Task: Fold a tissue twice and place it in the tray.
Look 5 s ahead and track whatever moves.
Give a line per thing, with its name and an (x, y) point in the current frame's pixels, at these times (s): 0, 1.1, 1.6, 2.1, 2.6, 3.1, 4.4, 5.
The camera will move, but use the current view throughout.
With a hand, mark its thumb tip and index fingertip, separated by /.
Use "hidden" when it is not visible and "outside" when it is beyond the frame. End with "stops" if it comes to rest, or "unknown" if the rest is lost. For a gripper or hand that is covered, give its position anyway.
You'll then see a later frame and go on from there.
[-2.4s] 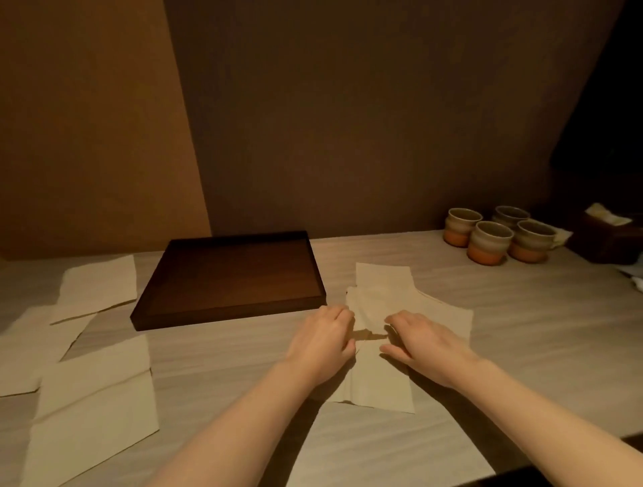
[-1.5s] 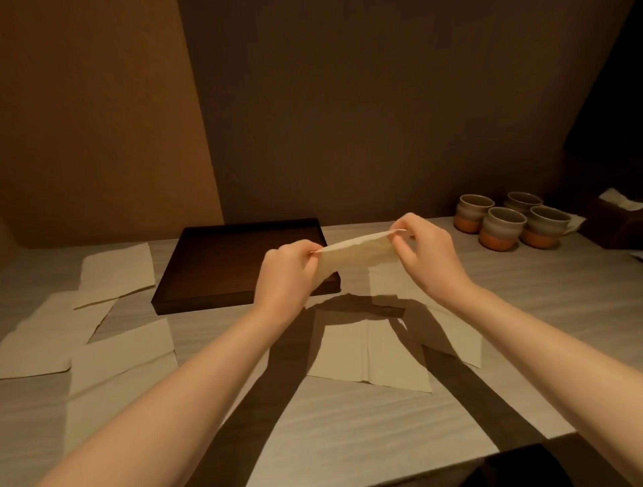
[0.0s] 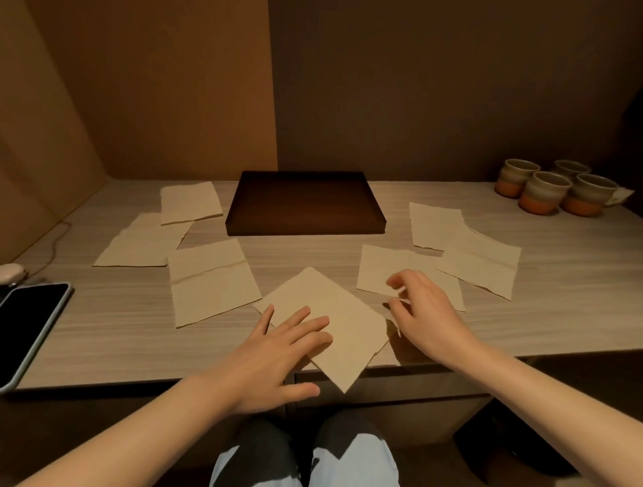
beige paper tissue: (323, 323) (320, 328) (312, 302) (312, 308) (311, 304) (308, 303) (309, 276) (276, 193)
left hand: (324, 384)/(335, 332) (282, 344)/(292, 333) (282, 315)/(279, 323) (283, 310)/(271, 287) (333, 354)/(334, 313) (329, 371)/(328, 314) (272, 283)/(282, 276) (258, 206)/(259, 213)
right hand: (389, 296)/(383, 280) (363, 346)/(347, 328) (348, 305)/(353, 325) (351, 310)/(356, 324) (346, 307)/(353, 321) (313, 358)/(318, 307) (343, 267)/(330, 261) (293, 196)/(289, 189)

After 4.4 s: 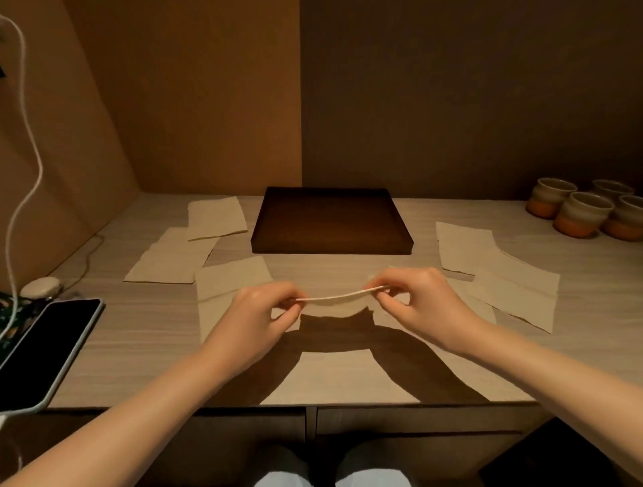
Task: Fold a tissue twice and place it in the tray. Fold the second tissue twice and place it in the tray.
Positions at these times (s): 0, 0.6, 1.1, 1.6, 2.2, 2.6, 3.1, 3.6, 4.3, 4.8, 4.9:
beige paper tissue: (339, 302) (301, 213) (292, 215) (292, 203) (294, 201) (290, 204) stops
beige paper tissue: (229, 284) (229, 284) (229, 284) (229, 284) (229, 284) (229, 284) (238, 292) (241, 316) (268, 359) (323, 322) (327, 328)
left hand: (300, 309)/(311, 302) (284, 223)/(284, 230) (285, 229)/(286, 230) (293, 218)/(282, 221) (285, 212)/(279, 210) (275, 223)/(280, 211) (250, 331)/(257, 305) (264, 373)/(267, 334) (263, 415)/(289, 368) (281, 344)/(284, 349) (288, 344)/(290, 347)
right hand: (374, 294)/(360, 287) (319, 215)/(314, 207) (305, 222)/(301, 222) (301, 220)/(301, 218) (307, 216)/(303, 203) (291, 243)/(284, 229) (271, 331)/(264, 315) (293, 337)/(290, 334) (322, 397)/(311, 387) (357, 276)/(360, 294) (356, 280)/(363, 298)

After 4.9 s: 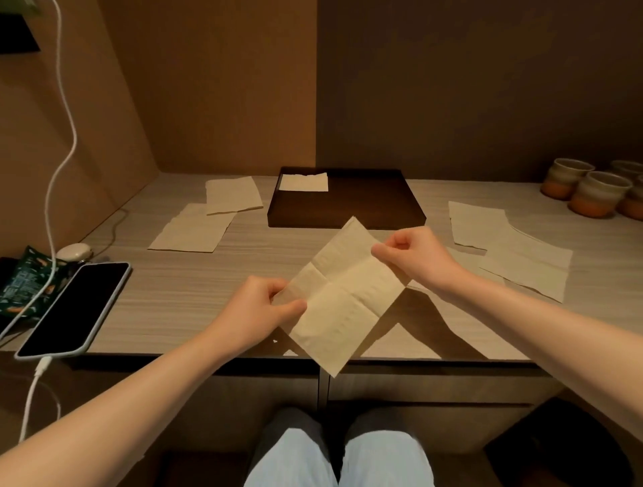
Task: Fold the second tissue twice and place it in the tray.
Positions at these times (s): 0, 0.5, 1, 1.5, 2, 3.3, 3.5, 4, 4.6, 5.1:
beige paper tissue: (343, 291) (348, 305) (345, 318) (347, 330) (348, 321) (337, 299) (337, 303) (340, 311) (351, 327) (336, 243)
left hand: (307, 301)/(309, 305) (320, 318)/(331, 293) (336, 378)/(338, 322) (298, 374)/(330, 329) (318, 328)/(324, 297) (339, 344)/(338, 306) (338, 347)/(338, 308) (338, 369)/(344, 324) (331, 370)/(347, 355) (326, 226)/(335, 228)
right hand: (372, 246)/(378, 263) (365, 252)/(364, 250) (385, 370)/(369, 321) (400, 353)/(376, 325) (385, 327)/(374, 306) (364, 299)/(374, 313) (367, 291)/(375, 303) (360, 368)/(351, 318) (372, 349)/(371, 351) (353, 224)/(347, 222)

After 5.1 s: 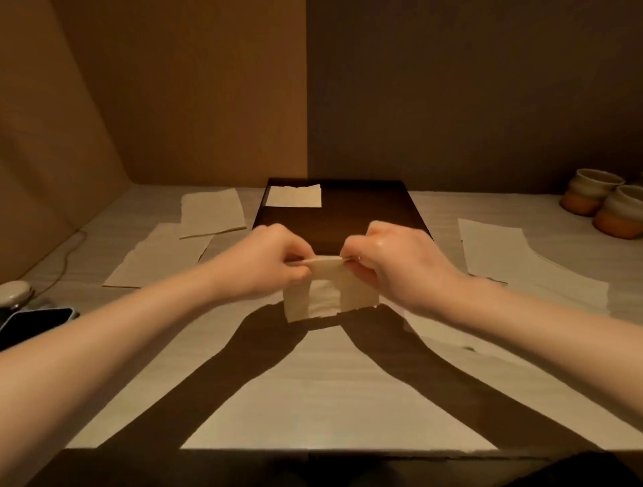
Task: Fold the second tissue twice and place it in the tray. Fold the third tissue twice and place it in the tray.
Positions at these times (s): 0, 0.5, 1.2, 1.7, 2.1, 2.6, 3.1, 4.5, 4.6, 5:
beige paper tissue: (328, 287) (303, 173) (293, 193) (295, 193) (296, 191) (294, 198) stops
beige paper tissue: (472, 331) (472, 331) (472, 331) (472, 331) (472, 331) (472, 331) (476, 316) (357, 350) (351, 353) (350, 318)
left hand: (315, 267)/(326, 268) (285, 164)/(288, 162) (266, 203)/(273, 202) (269, 208)/(272, 208) (275, 208)/(280, 202) (359, 269)/(370, 254) (441, 341)/(432, 324) (341, 354)/(334, 349) (341, 351)/(335, 348) (295, 302)/(304, 295)
right hand: (348, 265)/(341, 261) (323, 154)/(320, 154) (313, 208)/(308, 203) (313, 209)/(316, 209) (318, 209)/(319, 205) (408, 267)/(398, 251) (472, 351)/(478, 340) (374, 362)/(368, 340) (364, 360)/(358, 341) (388, 286)/(379, 282)

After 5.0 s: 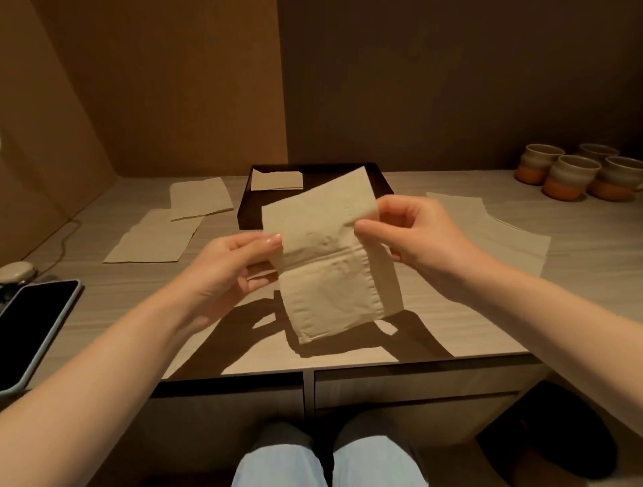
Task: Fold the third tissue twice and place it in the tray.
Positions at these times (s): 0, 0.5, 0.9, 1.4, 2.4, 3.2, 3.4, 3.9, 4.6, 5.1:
beige paper tissue: (330, 256) (334, 312) (331, 316) (337, 342) (325, 313) (327, 307) (328, 305) (335, 320) (330, 341) (318, 267)
left hand: (283, 244)/(290, 243) (298, 286)/(302, 291) (302, 321)/(311, 307) (274, 391)/(311, 340) (300, 319)/(284, 280) (344, 377)/(345, 312) (339, 378)/(341, 311) (308, 392)/(328, 333) (301, 370)/(311, 362) (278, 277)/(291, 271)
right hand: (357, 223)/(350, 222) (357, 273)/(364, 282) (362, 318)/(348, 305) (401, 371)/(360, 332) (360, 301)/(371, 320) (360, 310)/(354, 287) (348, 367)/(339, 316) (377, 379)/(355, 338) (375, 362)/(347, 344) (365, 280)/(339, 267)

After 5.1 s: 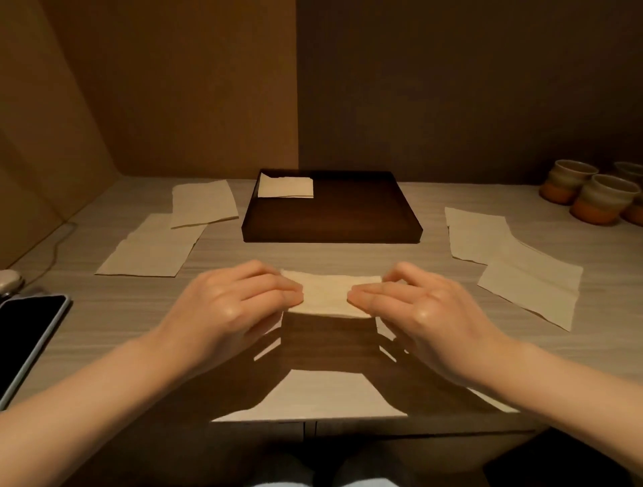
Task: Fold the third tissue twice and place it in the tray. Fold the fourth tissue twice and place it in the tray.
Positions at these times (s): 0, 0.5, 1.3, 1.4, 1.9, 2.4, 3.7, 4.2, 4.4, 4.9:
beige paper tissue: (328, 294) (294, 182) (289, 179) stops
beige paper tissue: (532, 280) (532, 280) (532, 280) (532, 280) (532, 280) (532, 280) (485, 258) (432, 228) (385, 271) (332, 343)
left hand: (283, 310)/(298, 302) (258, 203)/(278, 185) (271, 185)/(266, 191) (272, 192)/(264, 196) (282, 196)/(268, 197) (358, 209)/(364, 197) (504, 252)/(508, 247) (443, 244)/(453, 237) (391, 272)/(392, 268) (299, 325)/(306, 294)
right hand: (381, 315)/(353, 299) (326, 193)/(305, 174) (309, 193)/(304, 186) (301, 196)/(299, 192) (311, 194)/(314, 187) (387, 208)/(381, 189) (552, 252)/(540, 248) (524, 211)/(510, 218) (469, 243)/(468, 261) (383, 340)/(410, 364)

